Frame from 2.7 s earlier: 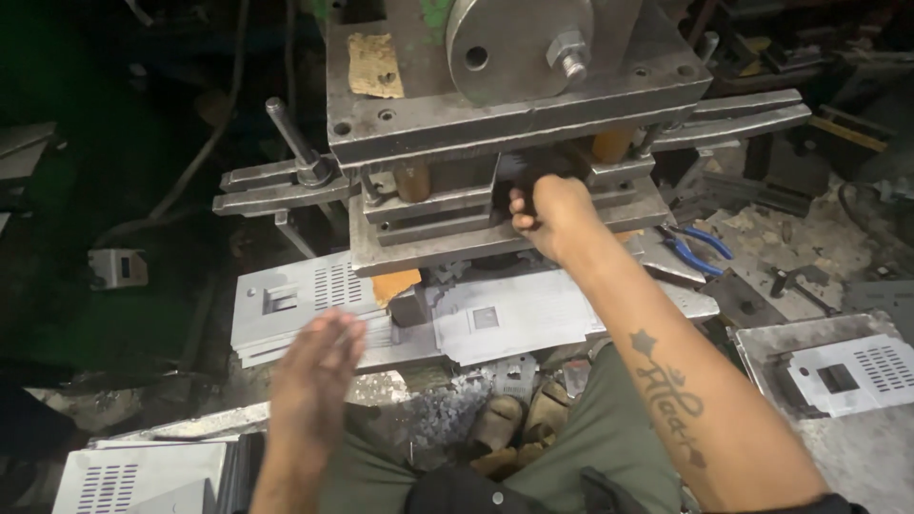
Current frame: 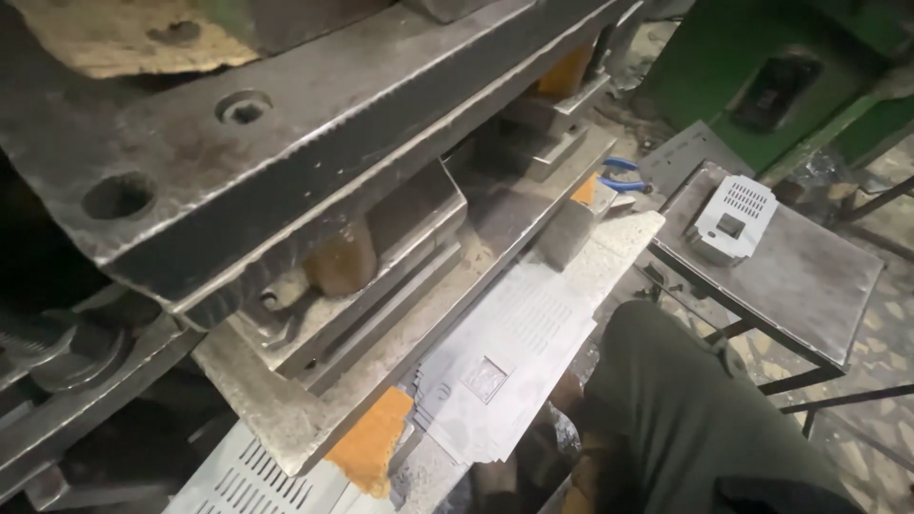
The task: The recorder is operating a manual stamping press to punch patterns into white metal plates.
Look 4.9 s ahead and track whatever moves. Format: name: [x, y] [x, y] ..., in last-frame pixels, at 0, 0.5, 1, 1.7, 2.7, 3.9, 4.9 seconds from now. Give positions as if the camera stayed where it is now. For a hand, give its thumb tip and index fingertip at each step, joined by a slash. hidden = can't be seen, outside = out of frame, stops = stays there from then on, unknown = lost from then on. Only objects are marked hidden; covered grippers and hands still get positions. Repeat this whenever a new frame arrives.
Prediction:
white slotted metal plate: [250, 485] [250, 485] [250, 485] [344, 353] [346, 374] [695, 292] [668, 214]

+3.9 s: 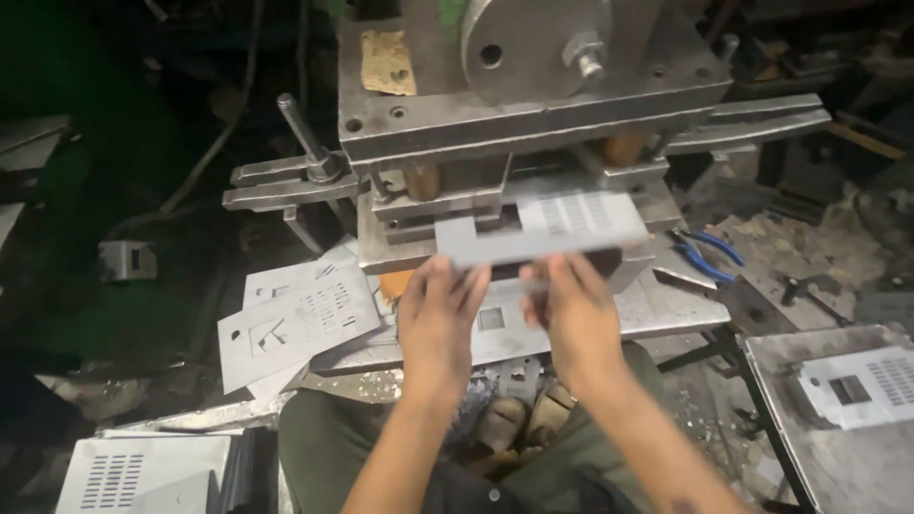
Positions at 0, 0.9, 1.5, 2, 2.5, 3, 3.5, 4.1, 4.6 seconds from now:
white slotted metal plate: [540, 228] [556, 172] [555, 184] [548, 297] [532, 318] [532, 318] [532, 318] [532, 318] hidden
white slotted metal plate: [297, 326] [297, 326] [275, 345] [235, 375] [538, 262] [545, 178] [546, 175] [551, 178] [532, 320]
white slotted metal plate: hidden hidden [306, 321] [306, 321] [306, 321] [306, 321] [306, 321] [304, 314] [292, 349]
left hand: [437, 262]/[453, 259] [181, 437]/[173, 420] [197, 418]/[209, 416] [160, 455]/[186, 434] [432, 295]/[446, 290] [389, 334]/[406, 320] [190, 429]/[192, 429] [236, 387]/[251, 395] [204, 416]/[230, 422]
right hand: [554, 255]/[540, 255] [536, 200]/[527, 188] [544, 209]/[535, 187] [570, 339]/[565, 335] [550, 331]/[542, 330] [531, 195]/[512, 199] [544, 208]/[528, 187] [543, 197]/[529, 183] [570, 355]/[562, 351]

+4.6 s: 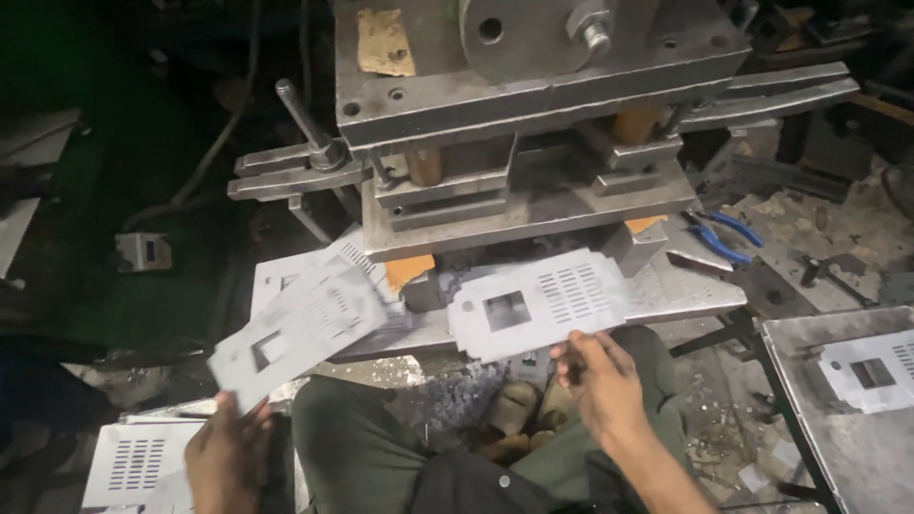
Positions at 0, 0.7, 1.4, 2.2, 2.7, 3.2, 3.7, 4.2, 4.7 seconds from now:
white slotted metal plate: [297, 334] [282, 328] [542, 231] [555, 153] [553, 157] [551, 161] [542, 309] [531, 301] [531, 301]
white slotted metal plate: [350, 260] [350, 260] [350, 260] [350, 260] [350, 260] [311, 296] [241, 360] [533, 234] [551, 151]
left hand: [218, 400]/[244, 406] [183, 358]/[190, 371] [431, 269]/[449, 269] [315, 360]/[319, 353] [214, 391]/[222, 392] [248, 370]/[257, 368] [178, 425]/[193, 403] [433, 277]/[451, 267] [420, 303]/[442, 286]
right hand: [577, 339]/[569, 335] [565, 344]/[550, 366] [552, 307]/[534, 281] [547, 186]/[524, 174] [541, 185]/[521, 177] [540, 176]/[522, 159] [578, 341]/[569, 347] [559, 316]/[539, 300] [545, 177]/[518, 175]

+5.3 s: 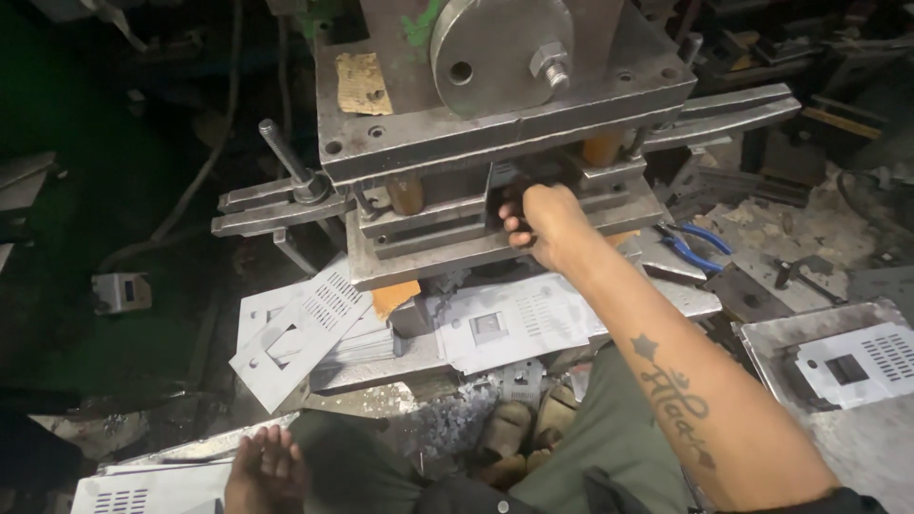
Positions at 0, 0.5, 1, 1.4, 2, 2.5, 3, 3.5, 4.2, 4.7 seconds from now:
white slotted metal plate: [528, 177] [527, 188] [512, 232] [518, 321] [516, 320] [516, 320] [516, 320] [516, 320] hidden hidden
white slotted metal plate: [301, 333] [297, 330] [273, 366] [314, 347] [538, 180] [528, 175] [529, 174] [529, 191] [525, 327] [519, 329]
white slotted metal plate: hidden hidden [298, 341] [298, 341] [298, 341] [298, 341] [298, 341] [299, 339] [322, 336] [524, 237]
left hand: [243, 436]/[263, 431] [265, 393]/[281, 392] [209, 436]/[228, 433] [231, 419]/[255, 404] [418, 271]/[448, 264] [322, 429]/[342, 416] [234, 436]/[272, 425] [264, 402]/[281, 399] [242, 423]/[256, 415] [424, 266]/[445, 256]
right hand: [530, 208]/[508, 196] [529, 205]/[512, 190] [552, 254]/[541, 254] [557, 351]/[547, 361] [513, 214]/[506, 212] [536, 203]/[513, 194] [533, 203]/[511, 194] [531, 198]/[512, 190] [561, 358]/[551, 364] [522, 254]/[506, 267]

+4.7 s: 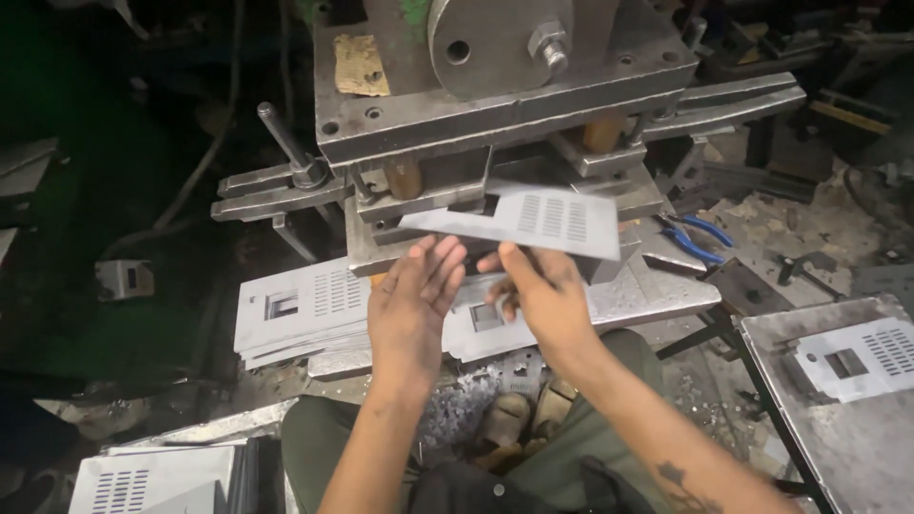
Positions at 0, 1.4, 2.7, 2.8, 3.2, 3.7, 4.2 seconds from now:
white slotted metal plate: [514, 223] [529, 161] [527, 170] [523, 169] [514, 309] [507, 316] [507, 316]
white slotted metal plate: [304, 301] [304, 301] [304, 309] [297, 325] [265, 337] [191, 349] [514, 250]
left hand: [413, 249]/[435, 240] [293, 343]/[313, 332] [246, 378]/[263, 377] [229, 385]/[261, 389] [178, 399]/[204, 402] [103, 428]/[123, 423] [397, 299]/[412, 291]
right hand: [510, 239]/[496, 251] [523, 192]/[490, 188] [527, 185]/[511, 173] [526, 191]/[515, 190] [551, 347]/[542, 343] [569, 345]/[558, 371] [516, 333]/[505, 311]

